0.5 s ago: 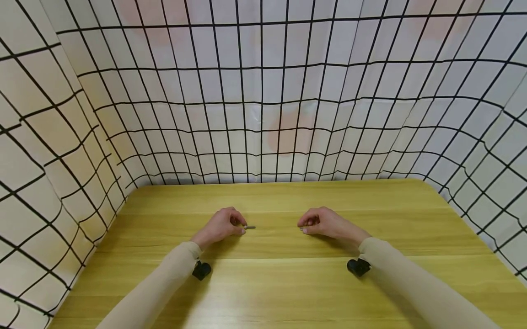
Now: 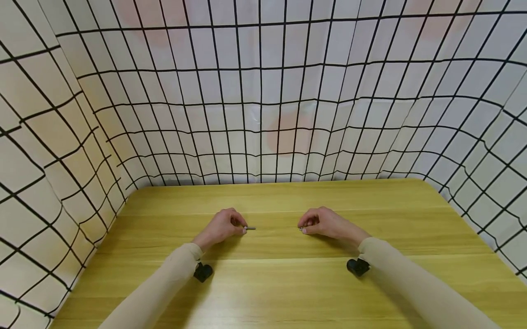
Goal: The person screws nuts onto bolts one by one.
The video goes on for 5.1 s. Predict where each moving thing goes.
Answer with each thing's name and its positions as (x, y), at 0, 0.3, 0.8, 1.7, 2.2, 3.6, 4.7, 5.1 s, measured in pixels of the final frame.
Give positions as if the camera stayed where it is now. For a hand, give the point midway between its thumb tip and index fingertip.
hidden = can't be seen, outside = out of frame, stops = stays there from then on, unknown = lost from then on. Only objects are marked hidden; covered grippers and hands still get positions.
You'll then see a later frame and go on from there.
small metal bolt: (250, 228) (250, 229) (249, 227) (250, 208) (253, 204) (253, 206) (252, 202) (256, 203)
small metal nut: (301, 228) (301, 228) (301, 228) (301, 228) (299, 223) (290, 208) (283, 202) (279, 202)
left hand: (257, 227) (257, 227) (255, 225) (256, 209) (258, 204) stops
right hand: (310, 227) (310, 228) (309, 227) (309, 226) (307, 222) (301, 208) (293, 204) (289, 203)

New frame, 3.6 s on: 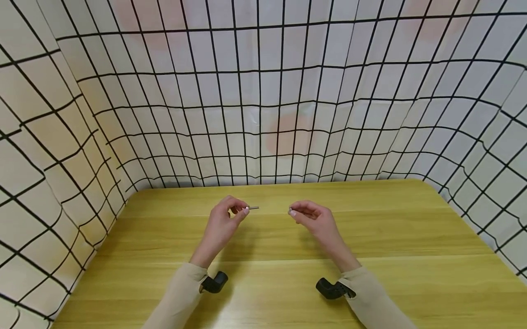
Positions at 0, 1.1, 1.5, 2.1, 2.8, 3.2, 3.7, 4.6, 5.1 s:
small metal bolt: (253, 207) (252, 204) (256, 204) (260, 206) (263, 209) stops
small metal nut: (290, 209) (282, 204) (279, 203) (273, 206) (270, 209) (270, 211) (272, 211) stops
left hand: (259, 207) (258, 204) (261, 205) (265, 206) (269, 210) stops
right hand: (301, 209) (292, 205) (289, 205) (283, 207) stops

